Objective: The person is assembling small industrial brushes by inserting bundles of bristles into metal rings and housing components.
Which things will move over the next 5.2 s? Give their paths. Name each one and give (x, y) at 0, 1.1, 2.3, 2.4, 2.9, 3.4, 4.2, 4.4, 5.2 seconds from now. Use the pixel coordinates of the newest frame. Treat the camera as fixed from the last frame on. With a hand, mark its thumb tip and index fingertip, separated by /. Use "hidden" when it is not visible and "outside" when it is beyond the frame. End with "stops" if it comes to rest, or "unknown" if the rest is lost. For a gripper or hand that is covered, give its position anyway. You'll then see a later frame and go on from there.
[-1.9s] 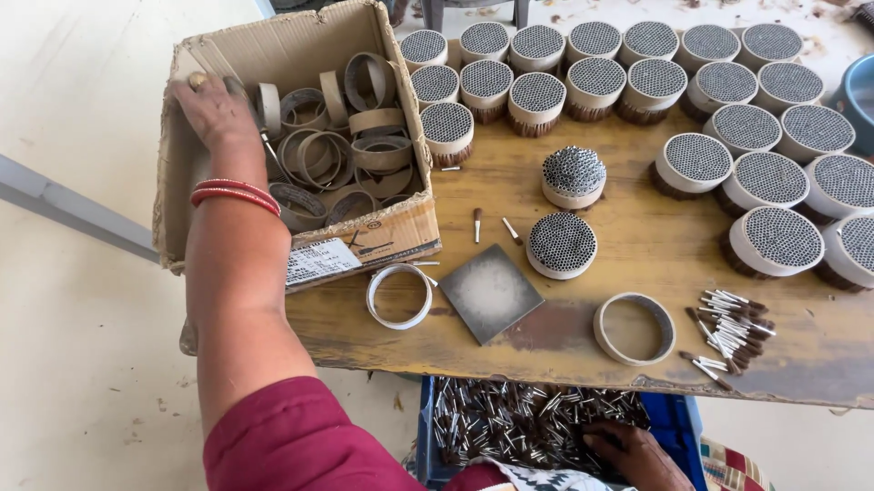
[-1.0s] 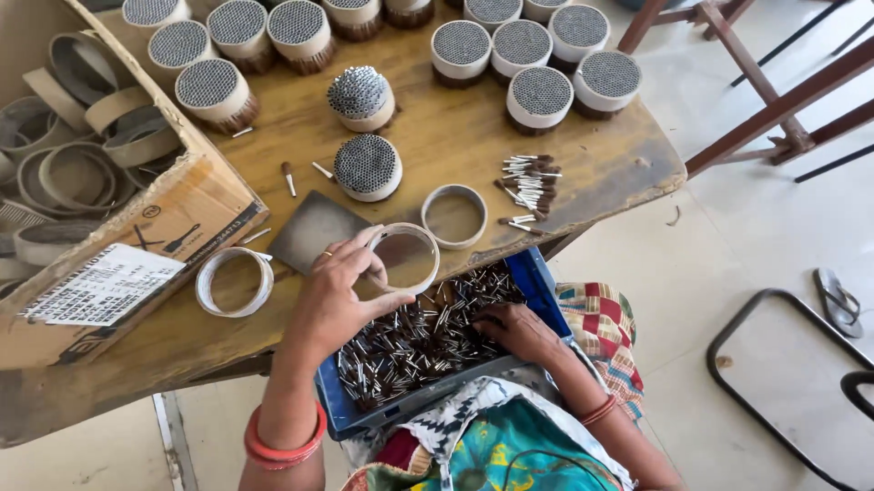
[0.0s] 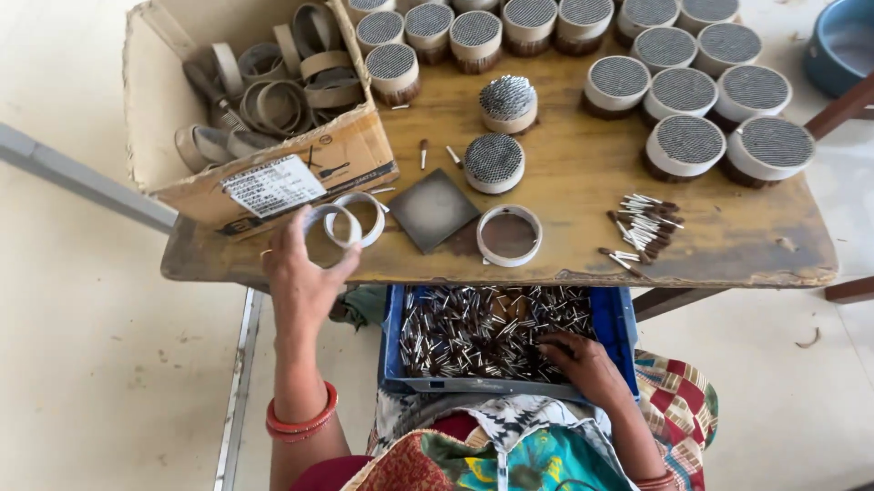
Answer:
beige cardboard tape ring: (329, 235) (304, 228) stops
bunch of small brown brush heads with metal ferrules: hidden hidden hidden hidden hidden hidden (522, 318) (527, 327) (576, 356)
left hand: (360, 247)/(309, 205) (375, 223)/(345, 200) (493, 300)/(485, 264) (493, 295)/(487, 268) (513, 301)/(507, 270) (505, 358)/(518, 298) (530, 292)/(534, 297) (528, 292)/(526, 299) (595, 345)/(606, 329)
right hand: (545, 349)/(542, 337) (550, 348)/(549, 337) (558, 341)/(572, 329) (558, 319)/(572, 303) (536, 322)/(529, 292) (524, 360)/(531, 315) (514, 352)/(540, 309) (529, 406)/(552, 341) (574, 386)/(568, 362)

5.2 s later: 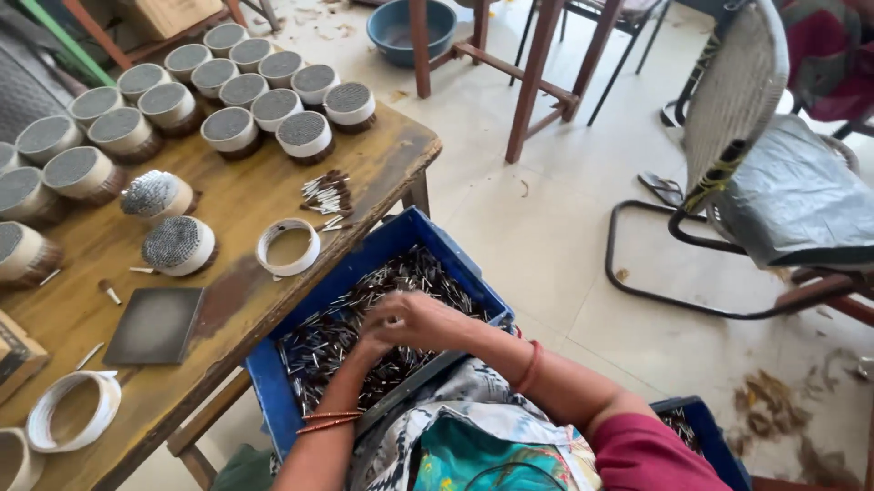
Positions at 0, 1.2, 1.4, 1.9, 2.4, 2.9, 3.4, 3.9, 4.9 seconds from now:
bunch of small brown brush heads with metal ferrules: (388, 325) (399, 321) (389, 317) (387, 307) (373, 298) (370, 310) (369, 309) (379, 295) (360, 301)
left hand: (407, 308)/(408, 291) (402, 302)/(402, 295) (372, 281)/(387, 284) (403, 313)/(401, 300) (393, 305)/(384, 292) (368, 283)/(382, 283) (394, 311)/(384, 300) (399, 310)/(379, 281) (346, 279)/(359, 281)
right hand: (379, 343)/(366, 331) (402, 284)/(394, 278) (390, 300)/(384, 292) (392, 295)/(384, 289) (385, 298)/(382, 281) (379, 297)/(367, 288) (378, 299)/(364, 296) (375, 301)/(363, 282) (375, 317)/(359, 309)

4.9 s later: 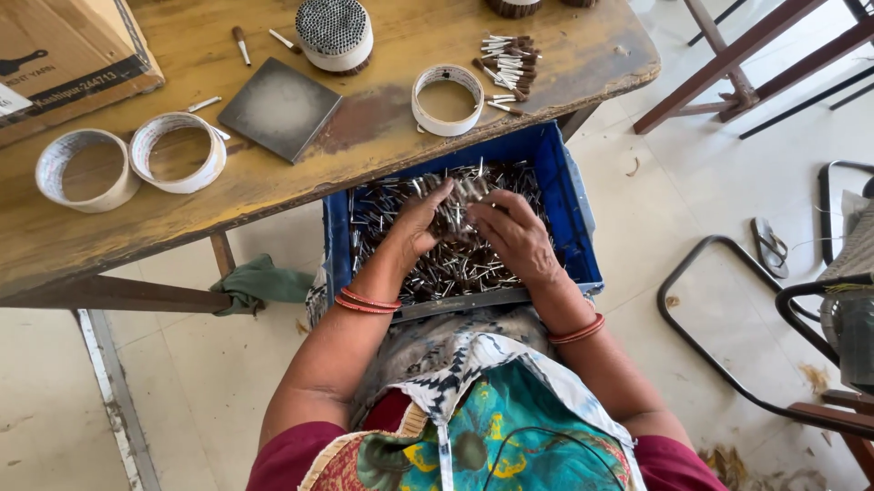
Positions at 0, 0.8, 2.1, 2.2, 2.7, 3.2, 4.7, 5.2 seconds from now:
bunch of small brown brush heads with metal ferrules: (457, 205) (468, 214) (464, 208) (461, 210) (464, 209) (464, 207) (458, 224) (467, 235)
left hand: (448, 175)/(457, 183) (473, 203)/(481, 200) (479, 228)/(468, 198) (477, 230)/(467, 199) (474, 204)/(476, 201) (477, 223)/(469, 193) (467, 194)/(471, 193) (491, 237)/(497, 226)
right hand: (473, 230)/(464, 215) (491, 205)/(484, 194) (478, 221)/(465, 204) (476, 222)/(464, 204) (489, 209)/(480, 197) (477, 215)/(472, 191) (480, 219)/(476, 208) (461, 254)/(469, 189)

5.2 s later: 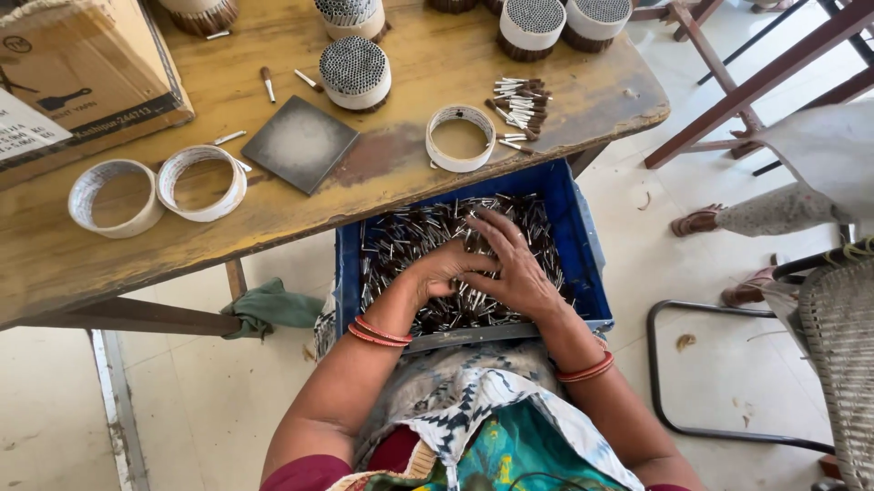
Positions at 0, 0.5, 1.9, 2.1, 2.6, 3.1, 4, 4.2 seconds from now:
bunch of small brown brush heads with metal ferrules: (472, 259) (463, 243) (467, 241) (466, 255) (469, 239) (465, 238) (458, 234) (458, 248)
left hand: (496, 262)/(502, 251) (471, 220)/(473, 219) (477, 225)/(486, 229) (478, 243)/(483, 235) (483, 257)/(481, 243) (480, 236)/(480, 225) (478, 249)/(475, 234) (480, 251)/(481, 236)
right hand: (467, 277)/(475, 215) (470, 279)/(459, 259) (488, 249)/(485, 233) (463, 275)/(467, 231) (490, 249)/(483, 232) (482, 250)/(483, 231) (485, 222)/(484, 214) (484, 227)/(482, 221)

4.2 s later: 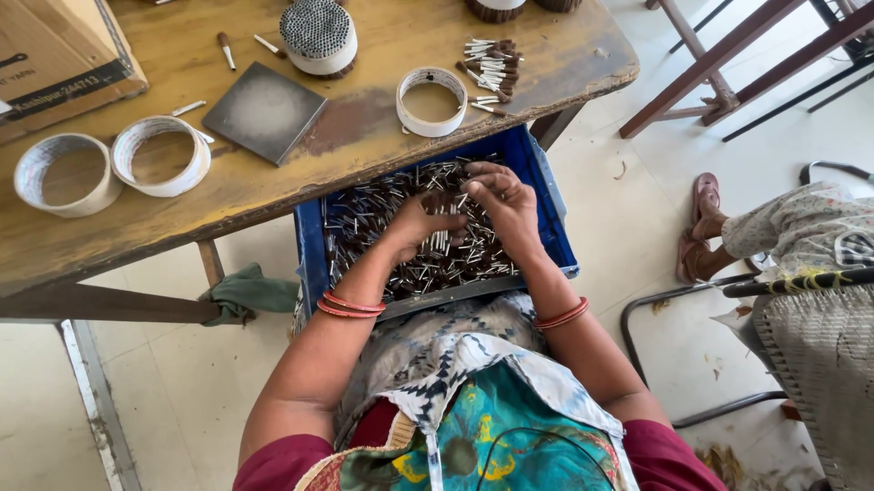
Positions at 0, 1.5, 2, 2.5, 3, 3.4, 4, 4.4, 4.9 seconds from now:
bunch of small brown brush heads with metal ferrules: (441, 215) (438, 200) (440, 203) (436, 199) (436, 195) (436, 193) (444, 195) (439, 190) (441, 186)
left hand: (464, 218)/(465, 202) (453, 217)/(450, 199) (448, 188)/(456, 186) (456, 205)/(454, 194) (452, 196)/(450, 183) (447, 185)/(447, 173) (463, 207)/(462, 191) (454, 208)/(452, 195) (463, 205)/(458, 183)
right hand: (467, 191)/(465, 186) (451, 212)/(453, 182) (466, 205)/(461, 193) (464, 203)/(459, 189) (461, 201)/(458, 183) (471, 201)/(473, 184) (452, 219)/(459, 172) (454, 216)/(460, 199) (466, 200)/(466, 181)

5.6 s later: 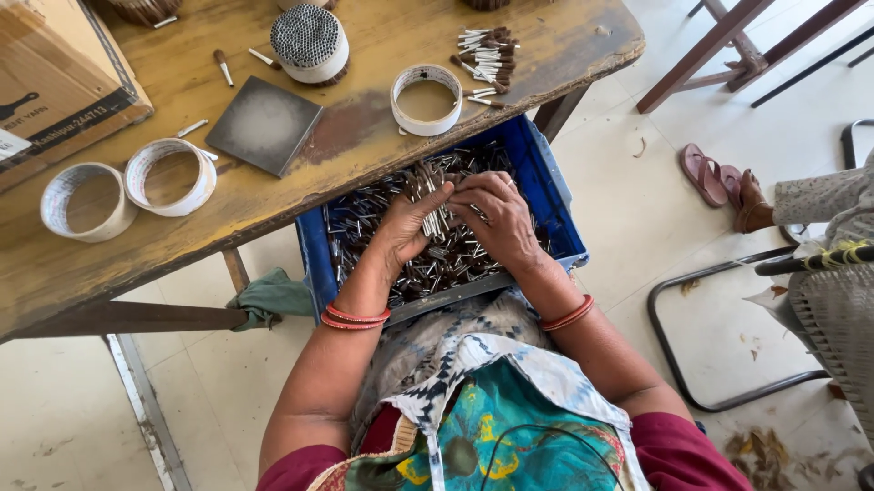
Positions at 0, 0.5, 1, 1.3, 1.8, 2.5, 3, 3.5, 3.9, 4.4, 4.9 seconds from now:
bunch of small brown brush heads with metal ferrules: (432, 199) (452, 209) (440, 221) (441, 210) (447, 210) (438, 210) (434, 192) (430, 197) (444, 204) (447, 197) (435, 194)
left hand: (446, 189)/(449, 179) (466, 209)/(474, 191) (463, 230)/(464, 207) (459, 221)/(457, 202) (460, 223)/(457, 204) (455, 206)/(460, 191) (459, 208)/(455, 187) (444, 187)/(448, 179) (467, 216)/(468, 199) (469, 211)/(464, 189) (464, 208)/(453, 190)
right hand: (459, 203)/(460, 192) (475, 190)/(464, 190) (432, 253)/(426, 187) (447, 220)/(440, 198) (452, 216)/(443, 196) (437, 242)/(435, 185) (460, 200)/(461, 179) (460, 203)/(456, 188) (459, 199)/(458, 184) (473, 187)/(465, 179) (460, 199)/(464, 185)

